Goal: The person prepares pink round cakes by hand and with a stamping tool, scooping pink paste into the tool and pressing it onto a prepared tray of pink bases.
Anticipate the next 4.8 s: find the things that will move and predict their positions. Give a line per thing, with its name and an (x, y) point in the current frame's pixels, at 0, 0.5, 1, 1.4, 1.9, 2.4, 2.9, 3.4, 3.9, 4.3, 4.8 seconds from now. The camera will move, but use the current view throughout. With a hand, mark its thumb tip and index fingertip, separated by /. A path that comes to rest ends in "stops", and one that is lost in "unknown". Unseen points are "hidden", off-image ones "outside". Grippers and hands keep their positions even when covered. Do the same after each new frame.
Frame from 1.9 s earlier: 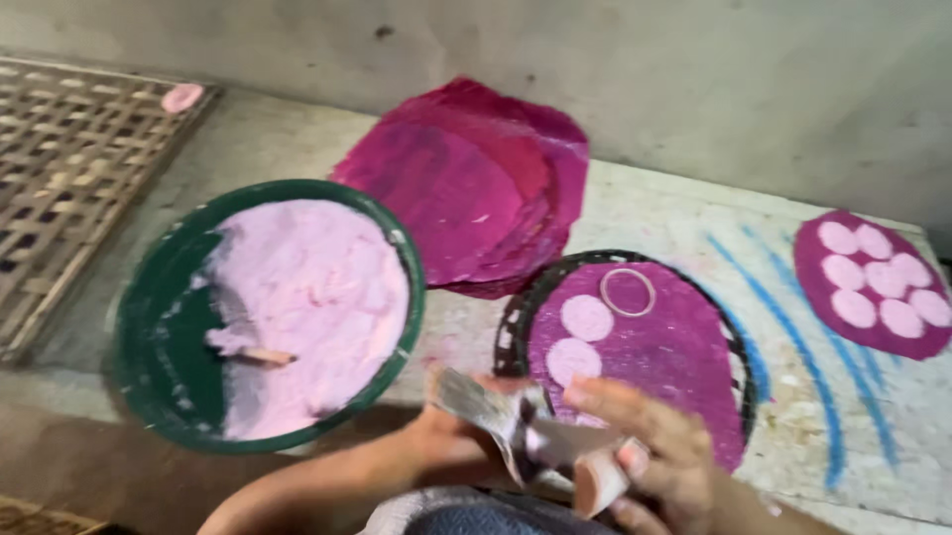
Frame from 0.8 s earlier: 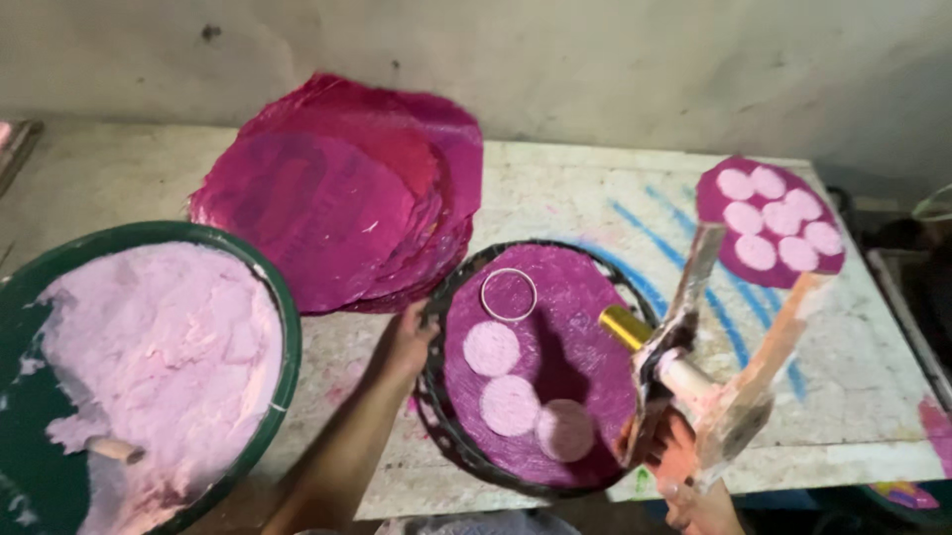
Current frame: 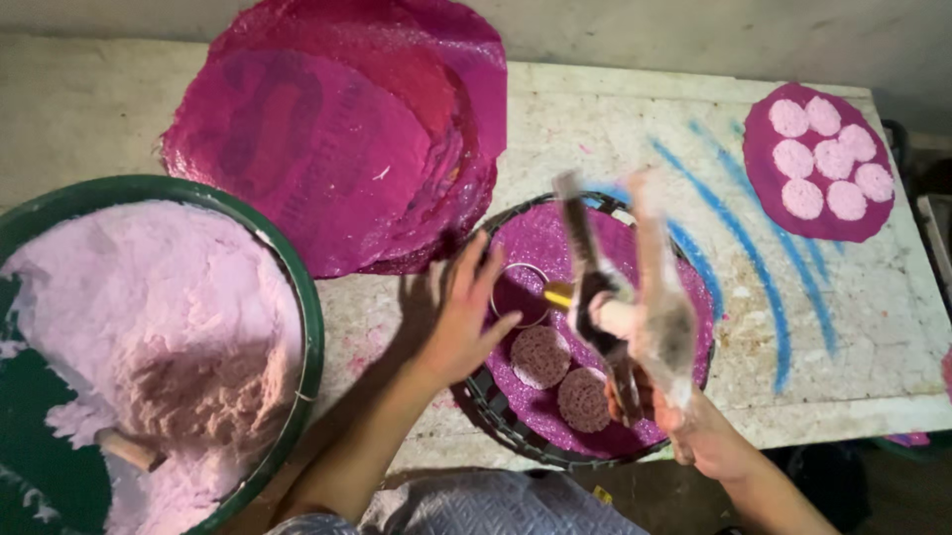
wooden dough press with brass barrel: (607, 312) (579, 311) (547, 269) (547, 273) (531, 254) (545, 248) (560, 251) (735, 317) (730, 300) (604, 230) (579, 218)
thin white ring mold: (521, 294) (508, 289) (508, 289) (508, 289) (508, 289) (508, 289) (508, 289) (527, 291) (551, 235) stops
left hand: (525, 314)/(509, 255) (462, 227)/(492, 202) (407, 184)/(435, 173) (425, 193)/(448, 182) (411, 152)/(435, 155) (425, 153)/(454, 153) (461, 151)/(497, 150) (518, 325)/(532, 248) (549, 253)/(557, 186) (490, 105)/(513, 132) (465, 129)/(488, 144)
right hand: (676, 400)/(627, 387) (691, 333)/(654, 363) (614, 273)/(606, 322) (604, 275)/(612, 339) (587, 274)/(593, 316) (602, 265)/(610, 316) (625, 287)/(590, 310) (805, 385)/(722, 319) (794, 363)/(704, 325) (655, 233)/(645, 294) (628, 217)/(650, 274)

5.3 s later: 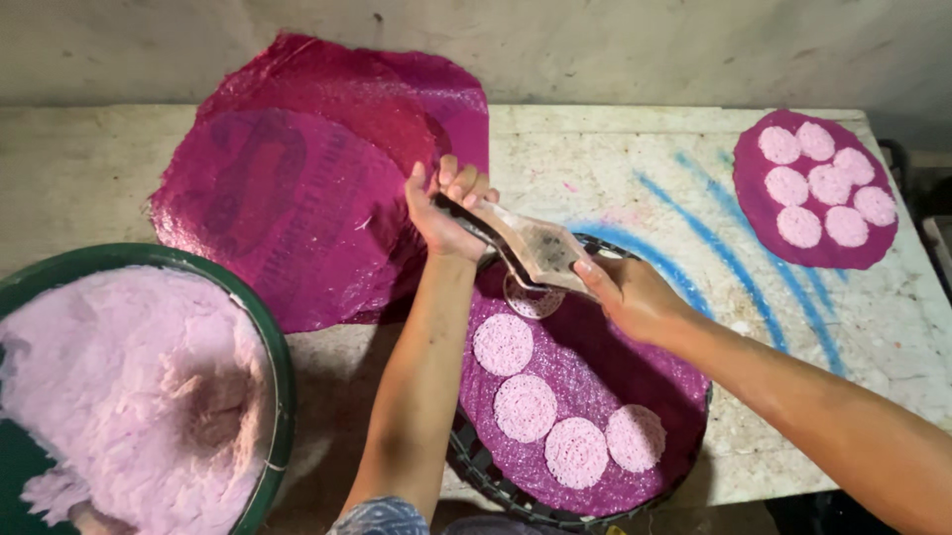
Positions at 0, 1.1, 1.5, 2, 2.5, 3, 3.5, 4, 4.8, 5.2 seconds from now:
wooden dough press with brass barrel: (535, 256) (575, 261) (713, 333) (778, 372) (772, 386) (770, 397) (699, 389) outside outside outside
thin white ring mold: (534, 291) (534, 291) (535, 292) (523, 284) (523, 283) (538, 281) (562, 345) (538, 352) stops
left hand: (418, 164)/(443, 185) (514, 217)/(521, 218) (551, 304)/(550, 269) (544, 267)/(540, 269) (530, 302)/(521, 249) (560, 320)/(534, 247) (606, 411)/(615, 328) outside outside outside
right hand: (582, 265)/(581, 282) (643, 304)/(603, 311) (758, 387)/(685, 372) (813, 434)/(725, 406) (804, 446)/(732, 406) (803, 454)/(735, 409) (713, 483)/(693, 433) outside outside (67, 511)/(99, 491)

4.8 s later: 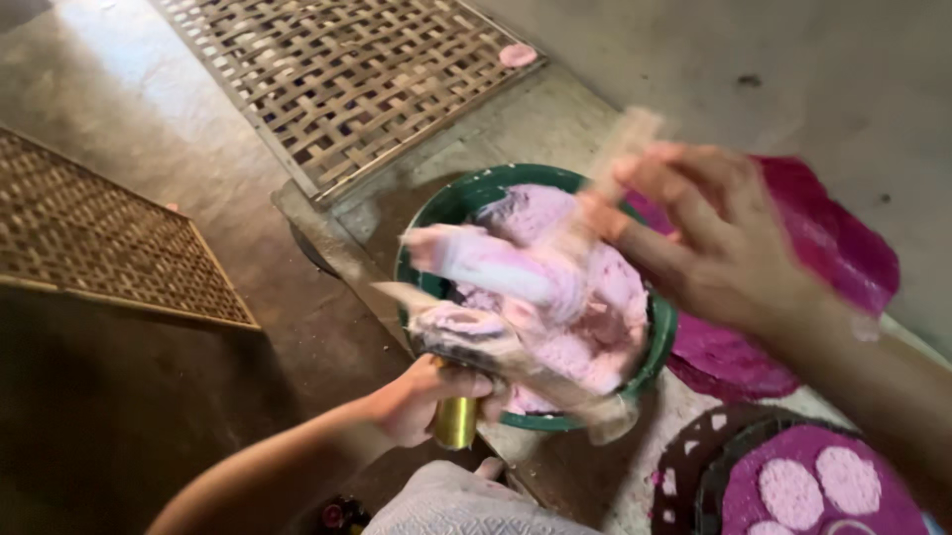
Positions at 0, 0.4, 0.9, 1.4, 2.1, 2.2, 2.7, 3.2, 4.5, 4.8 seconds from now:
wooden dough press with brass barrel: (476, 334) (365, 294) (401, 287) (425, 267) (497, 294) (511, 303) (479, 263) (490, 247) outside outside
wooden-handled spatula: hidden hidden (552, 323) (589, 431) (607, 337) (600, 327) (596, 285) (566, 308) (507, 338) (507, 338)
left hand: (476, 391)/(499, 377) (402, 311)/(401, 298) (439, 310)/(414, 256) (456, 277)/(431, 238) (517, 321)/(508, 265) (519, 318)/(529, 271) (501, 278)/(487, 234) (500, 266)/(488, 220) outside outside
right hand: (630, 256)/(615, 219) (490, 313)/(501, 317) (585, 337)/(559, 318) (623, 451)/(591, 416) (705, 386)/(662, 335) (707, 382)/(658, 330) (630, 327)/(614, 281) (582, 333)/(570, 305) outside outside

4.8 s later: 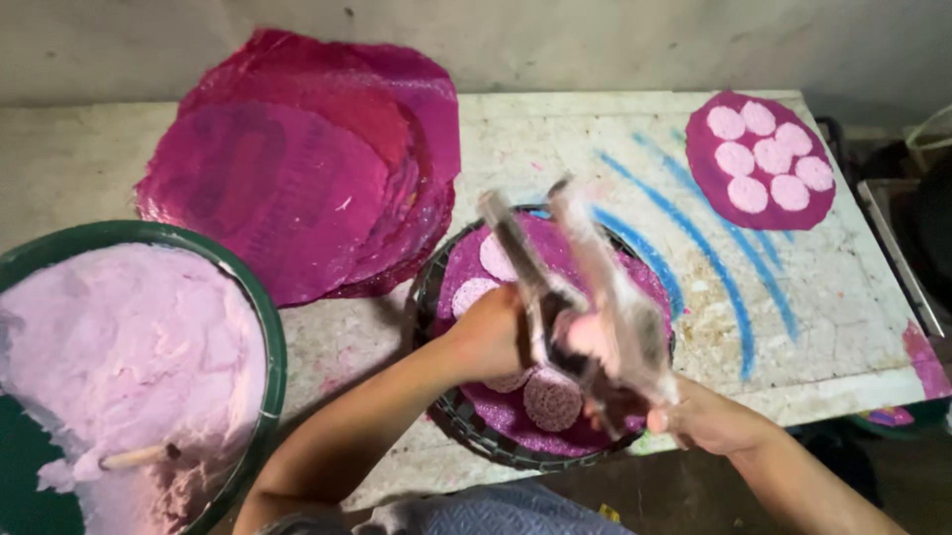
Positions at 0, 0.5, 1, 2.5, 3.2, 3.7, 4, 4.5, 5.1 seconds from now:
wooden dough press with brass barrel: (573, 327) (667, 267) (586, 300) (558, 268) (571, 245) (690, 290) (735, 312) (659, 319) (598, 296)
thin white ring mold: (542, 296) (539, 292) (536, 290) (536, 290) (536, 290) (548, 289) (606, 302) (591, 311) (591, 311)
left hand: (556, 343)/(561, 312) (513, 309)/(527, 283) (491, 201)/(523, 189) (461, 186)/(481, 187) (487, 159)/(522, 160) (537, 326)/(562, 246) (598, 338)/(617, 280) (585, 250)/(621, 224) (486, 202)/(515, 226)
right hand: (644, 414)/(601, 365) (685, 359)/(652, 317) (669, 319)/(633, 356) (610, 269)/(626, 327) (630, 272)/(606, 286) (758, 349)/(682, 324) (809, 381)/(721, 329) (720, 353)/(677, 391) (648, 299)/(666, 353)

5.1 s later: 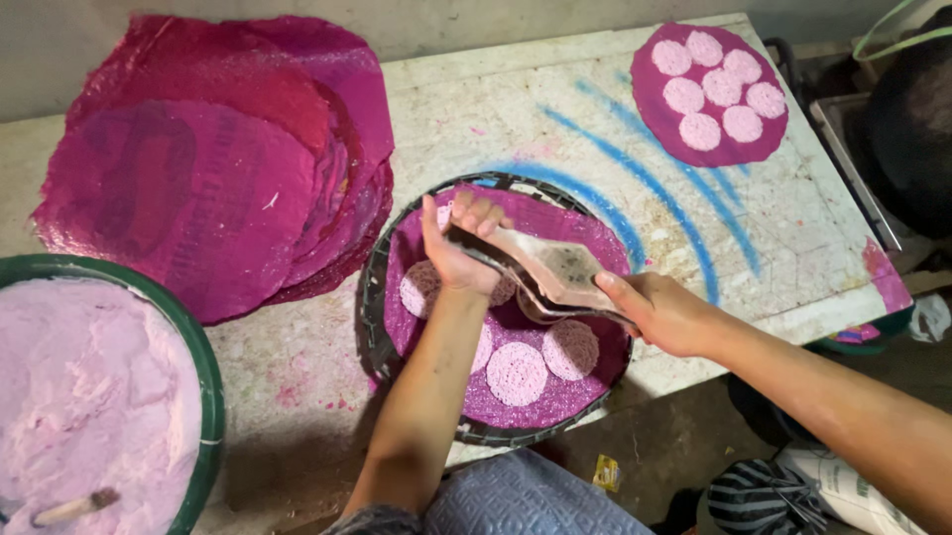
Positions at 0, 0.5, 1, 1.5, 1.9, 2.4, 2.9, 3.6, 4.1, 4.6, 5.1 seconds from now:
wooden dough press with brass barrel: (553, 279) (559, 260) (577, 268) (575, 251) (592, 246) (673, 289) (703, 312) (719, 319) (534, 358) outside outside
thin white ring mold: (544, 300) (544, 300) (544, 300) (544, 300) (544, 300) (545, 294) (546, 295) (521, 233) (509, 245) stops
left hand: (423, 196)/(457, 218) (453, 179)/(473, 202) (469, 193)/(487, 212) (465, 166)/(493, 182) (513, 238)/(516, 238) (516, 314)/(532, 290) (541, 333)/(544, 246) (503, 253)/(499, 239) (521, 385)/(523, 323) outside outside
right hand: (604, 276)/(630, 326) (614, 265)/(619, 284) (627, 266)/(642, 303) (625, 256)/(633, 285) (643, 263)/(640, 299) (707, 328)/(650, 340) (733, 353)/(673, 353) (748, 368)/(688, 334) (610, 410)/(599, 358) outside (17, 464)/outside

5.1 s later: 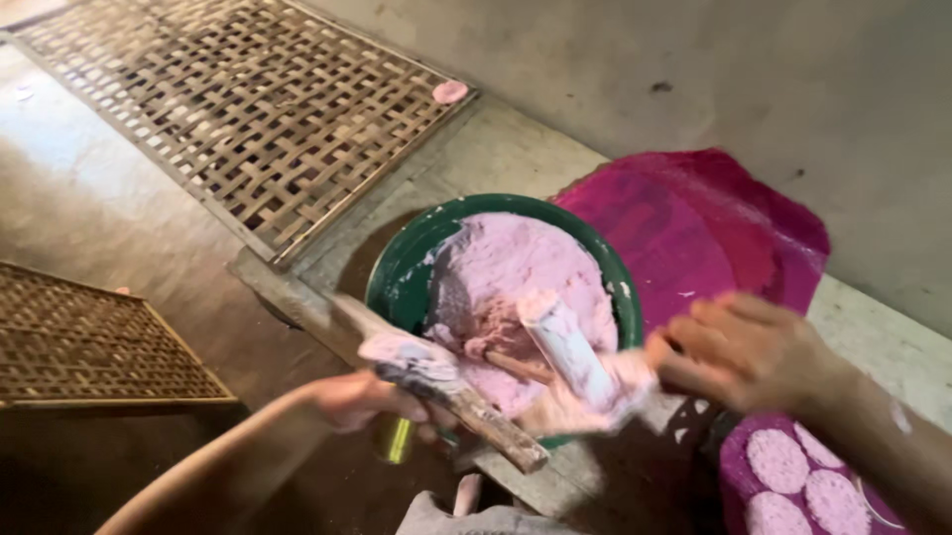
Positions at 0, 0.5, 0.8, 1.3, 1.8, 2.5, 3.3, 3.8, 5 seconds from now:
wooden dough press with brass barrel: (424, 372) (395, 324) (374, 332) (398, 324) (423, 269) (431, 307) (401, 269) (455, 321) (424, 261)
wooden-handled spatula: (509, 363) (482, 352) (605, 308) (569, 265) (561, 300) (584, 324) (554, 356) (482, 328) (498, 348)
left hand: (424, 419)/(455, 410) (412, 353)/(411, 326) (395, 360)/(403, 330) (418, 357)/(422, 321) (442, 301)/(443, 286) (438, 347)/(450, 324) (423, 296)/(428, 281) (473, 327)/(478, 282) (432, 284)/(406, 221)
right hand: (664, 357)/(662, 345) (513, 380)/(505, 360) (621, 332)/(617, 317) (600, 291)/(574, 255) (576, 322)/(566, 295) (604, 345)/(584, 325) (578, 370)/(567, 343) (518, 350)/(502, 323) (522, 372)/(509, 337)

